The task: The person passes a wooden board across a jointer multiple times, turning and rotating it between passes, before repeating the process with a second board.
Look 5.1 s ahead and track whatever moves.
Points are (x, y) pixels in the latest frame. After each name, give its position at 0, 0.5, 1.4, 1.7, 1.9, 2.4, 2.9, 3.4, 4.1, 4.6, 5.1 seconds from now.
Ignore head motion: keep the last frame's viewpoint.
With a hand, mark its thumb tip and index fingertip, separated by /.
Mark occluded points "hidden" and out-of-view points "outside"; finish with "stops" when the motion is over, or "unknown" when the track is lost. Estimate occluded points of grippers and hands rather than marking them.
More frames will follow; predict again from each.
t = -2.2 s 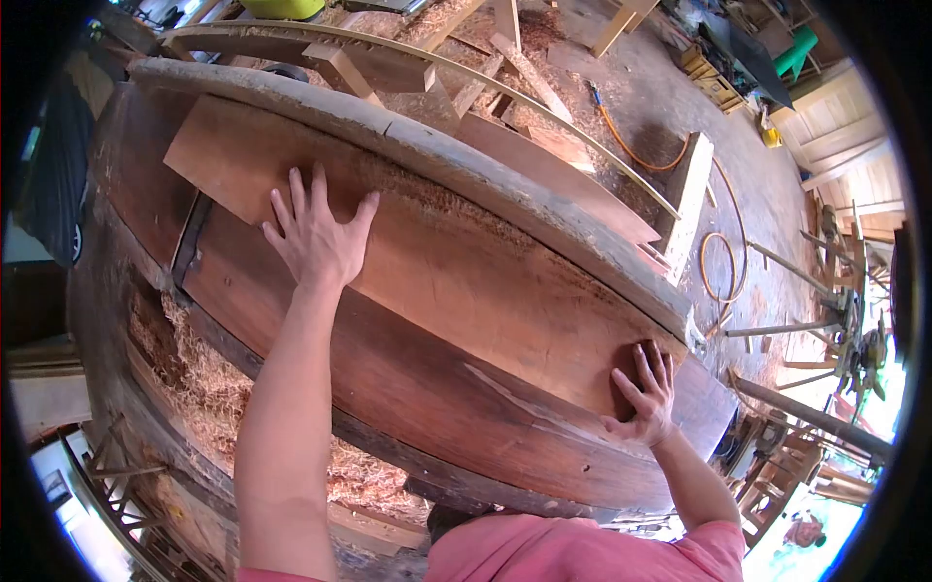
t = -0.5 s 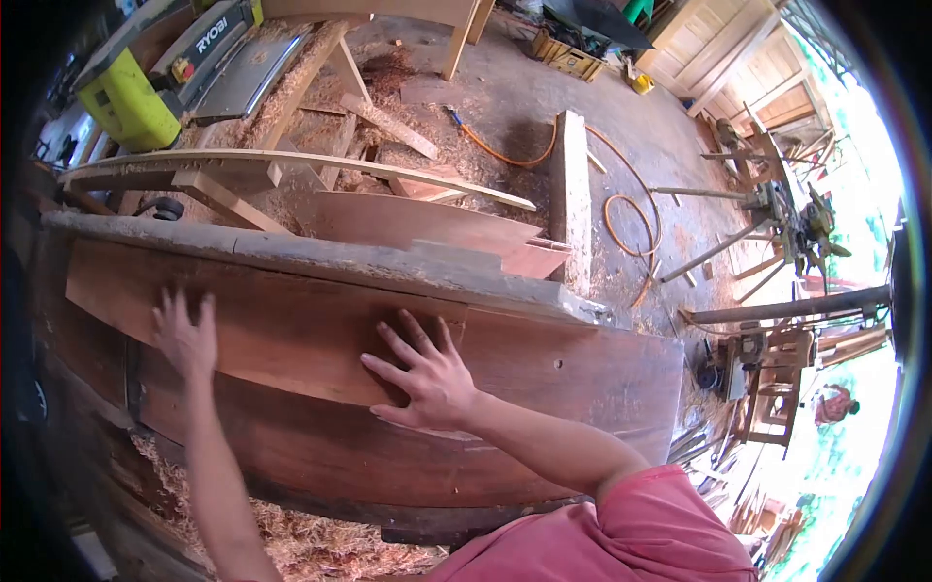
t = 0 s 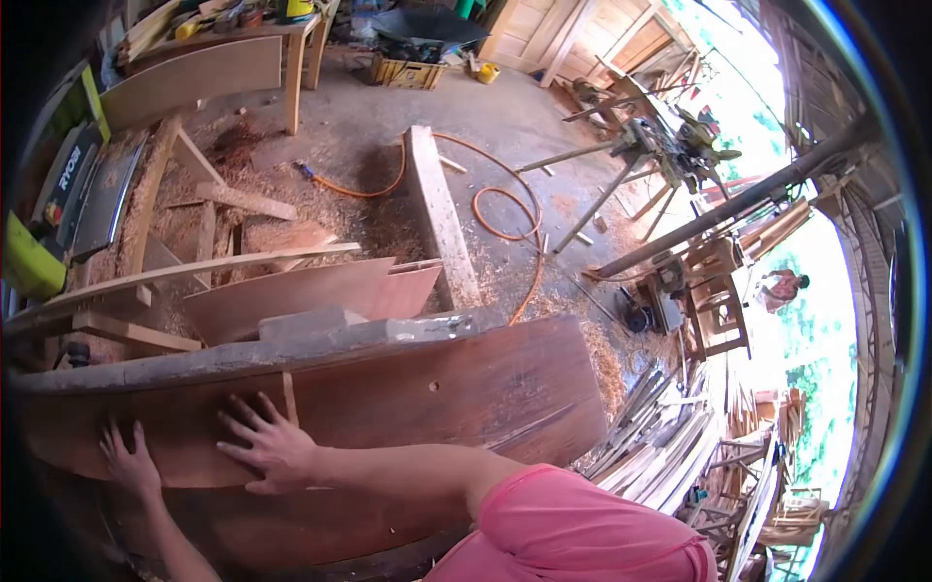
long reddish-brown wooden board: (153, 425) (124, 435) (83, 478) (74, 481) (69, 480) (62, 477) hidden hidden hidden hidden hidden
left hand: (132, 426)/(109, 415) (120, 446)/(103, 441) (210, 563)/outside (211, 563)/outside (209, 564)/outside (211, 565)/outside (212, 566)/outside (213, 568)/outside (216, 569)/outside (221, 565)/outside (225, 568)/(219, 578)
right hand: (254, 490)/(221, 442) (218, 494)/(188, 444) (165, 495)/(138, 456) (154, 496)/(127, 458) (145, 495)/(119, 457) unknown

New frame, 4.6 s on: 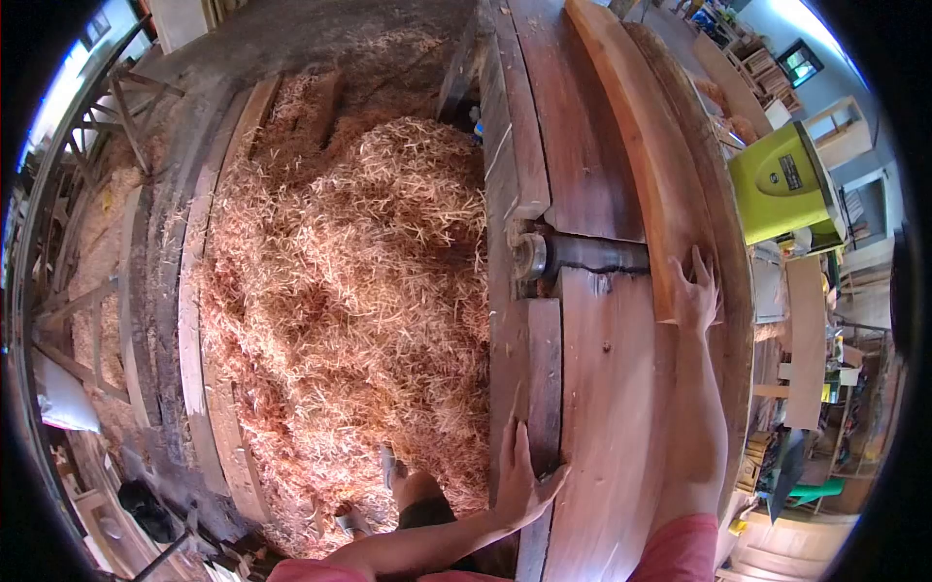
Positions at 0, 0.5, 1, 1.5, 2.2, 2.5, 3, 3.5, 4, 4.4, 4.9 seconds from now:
long reddish-brown wooden board: (655, 148) (650, 131) (639, 98) (628, 114) (574, 58) (569, 62) (506, 140) (362, 529) outside outside outside
left hand: (567, 470)/(513, 425) (564, 475)/(517, 429) (527, 436)/(501, 400) (511, 267)/(506, 260) (409, 278)/(403, 280) (492, 124)/(471, 139) (344, 419)/(305, 350) outside outside outside outside
right hand: (669, 259)/(699, 244) (664, 228)/(693, 218) (656, 183)/(682, 175) (646, 154)/(673, 150) (473, 195)/(528, 151) (503, 477)/(549, 444) (519, 483)/(564, 459) (398, 507)/(339, 478) outside outside outside

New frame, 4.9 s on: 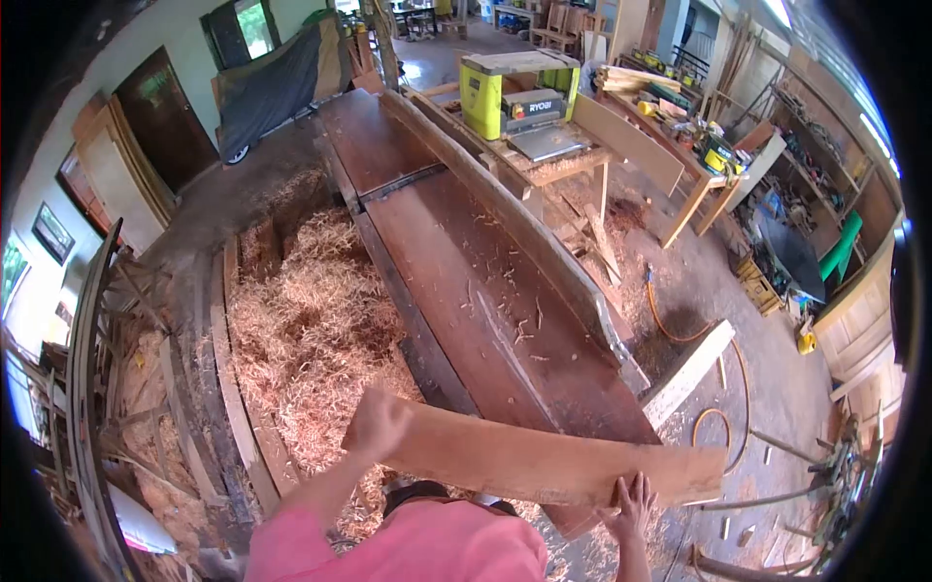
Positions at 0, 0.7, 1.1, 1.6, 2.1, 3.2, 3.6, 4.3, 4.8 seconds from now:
long reddish-brown wooden board: (532, 461) (531, 351) (539, 321) (529, 292) (509, 267) (489, 245) (492, 239) (491, 241) (475, 224)
left hand: (414, 416)/(397, 387) (537, 374)/(528, 348) (561, 333)/(542, 307) (554, 302)/(534, 278) (535, 279)/(516, 256) (511, 250)/(492, 229) (506, 245)/(488, 224) unknown
right hand: (595, 512)/(621, 481) (573, 460)/(593, 432) (608, 481)/(617, 452) (608, 446)/(616, 419) (592, 422)/(601, 398) (568, 387)/(580, 370) (561, 378)/(572, 363) (550, 367)/(562, 349) (538, 349)/(546, 330)

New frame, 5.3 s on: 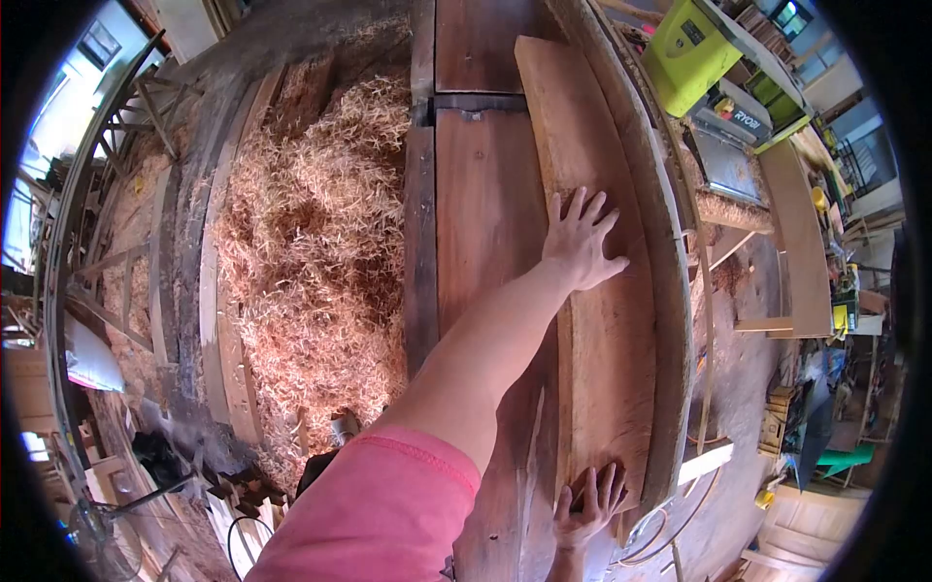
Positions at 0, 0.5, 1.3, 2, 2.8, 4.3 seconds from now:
long reddish-brown wooden board: (600, 255) (596, 232) (597, 197) (606, 168) (598, 130) (546, 58)
right hand: (566, 488)/(592, 469) (567, 460)/(592, 441) (575, 398)/(600, 376) (579, 316)/(602, 292) (571, 241)/(595, 219) (553, 148)/(573, 130)

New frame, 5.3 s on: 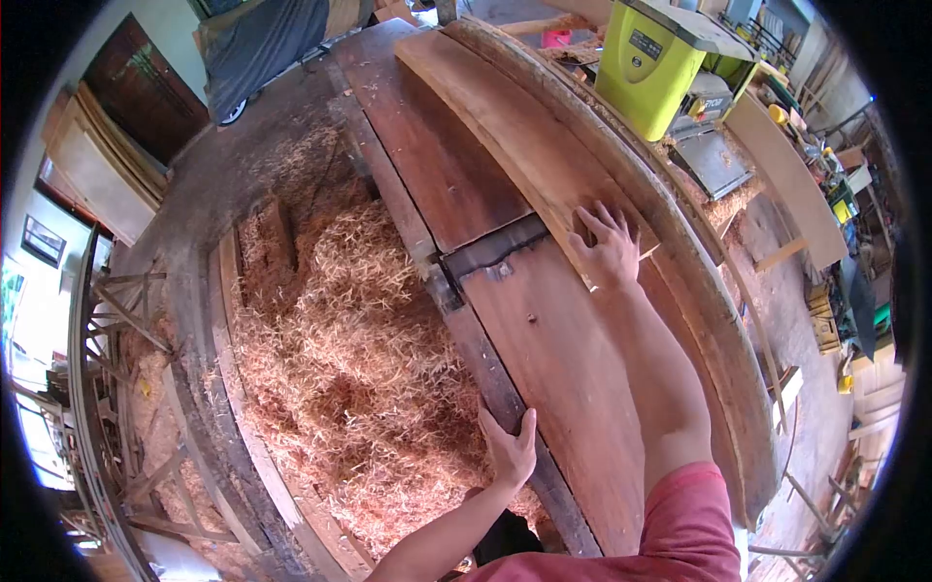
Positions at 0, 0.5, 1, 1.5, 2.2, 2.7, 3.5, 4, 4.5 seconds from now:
long reddish-brown wooden board: (524, 145) (514, 137) (503, 124) (479, 103) (391, 108) (390, 240) (589, 509) (642, 579) outside
left hand: (533, 411)/(481, 396) (535, 412)/(481, 397) (535, 412)/(480, 397) (537, 414)/(479, 398) (354, 208)/(364, 221) (393, 466)/(397, 449) outside outside/(641, 575) outside/(635, 573)
right hand: (573, 238)/(581, 208) (559, 216)/(566, 190) (543, 194)/(550, 170) (490, 163)/(509, 146) (472, 451)/(497, 404) (515, 447)/(496, 416) outside outside outside

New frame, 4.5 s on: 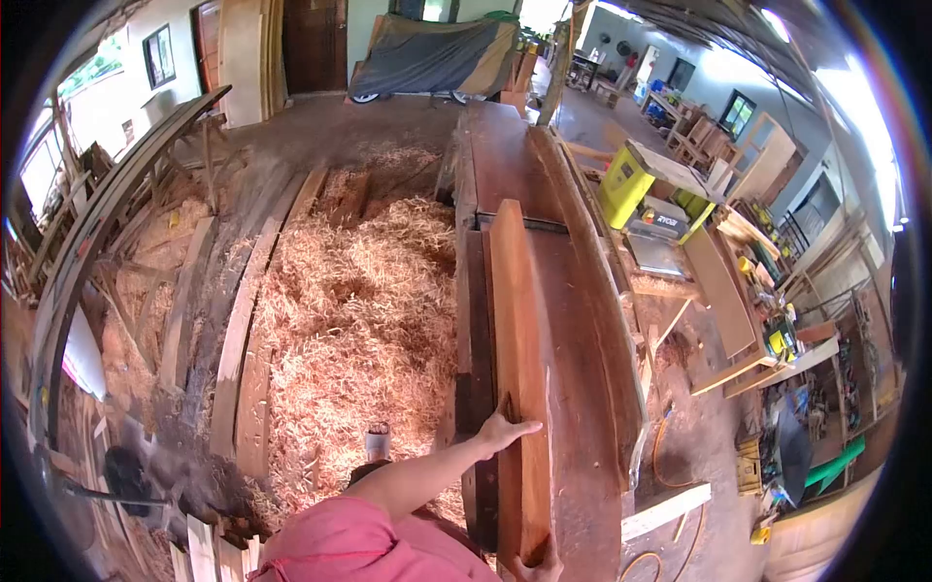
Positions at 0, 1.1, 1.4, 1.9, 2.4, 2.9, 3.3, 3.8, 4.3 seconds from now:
long reddish-brown wooden board: (523, 371) (512, 287) (498, 226) (491, 175) (495, 164) (494, 147) (495, 165) (511, 275) (519, 336)
left hand: (538, 425)/(515, 397) (497, 371)/(485, 354) (493, 351)/(477, 331) (495, 310)/(479, 292) (496, 313)/(466, 295) (498, 316)/(466, 300) (489, 306)/(467, 292) (491, 301)/(478, 296) (499, 336)/(498, 321)
right hand: (512, 554)/(551, 529) (516, 418)/(543, 394) (516, 309)/(532, 294) (499, 216)/(515, 209) (497, 196)/(514, 192) (495, 173)/(510, 173) (502, 214)/(518, 208) (521, 433)/(549, 411) (515, 483)/(546, 462)

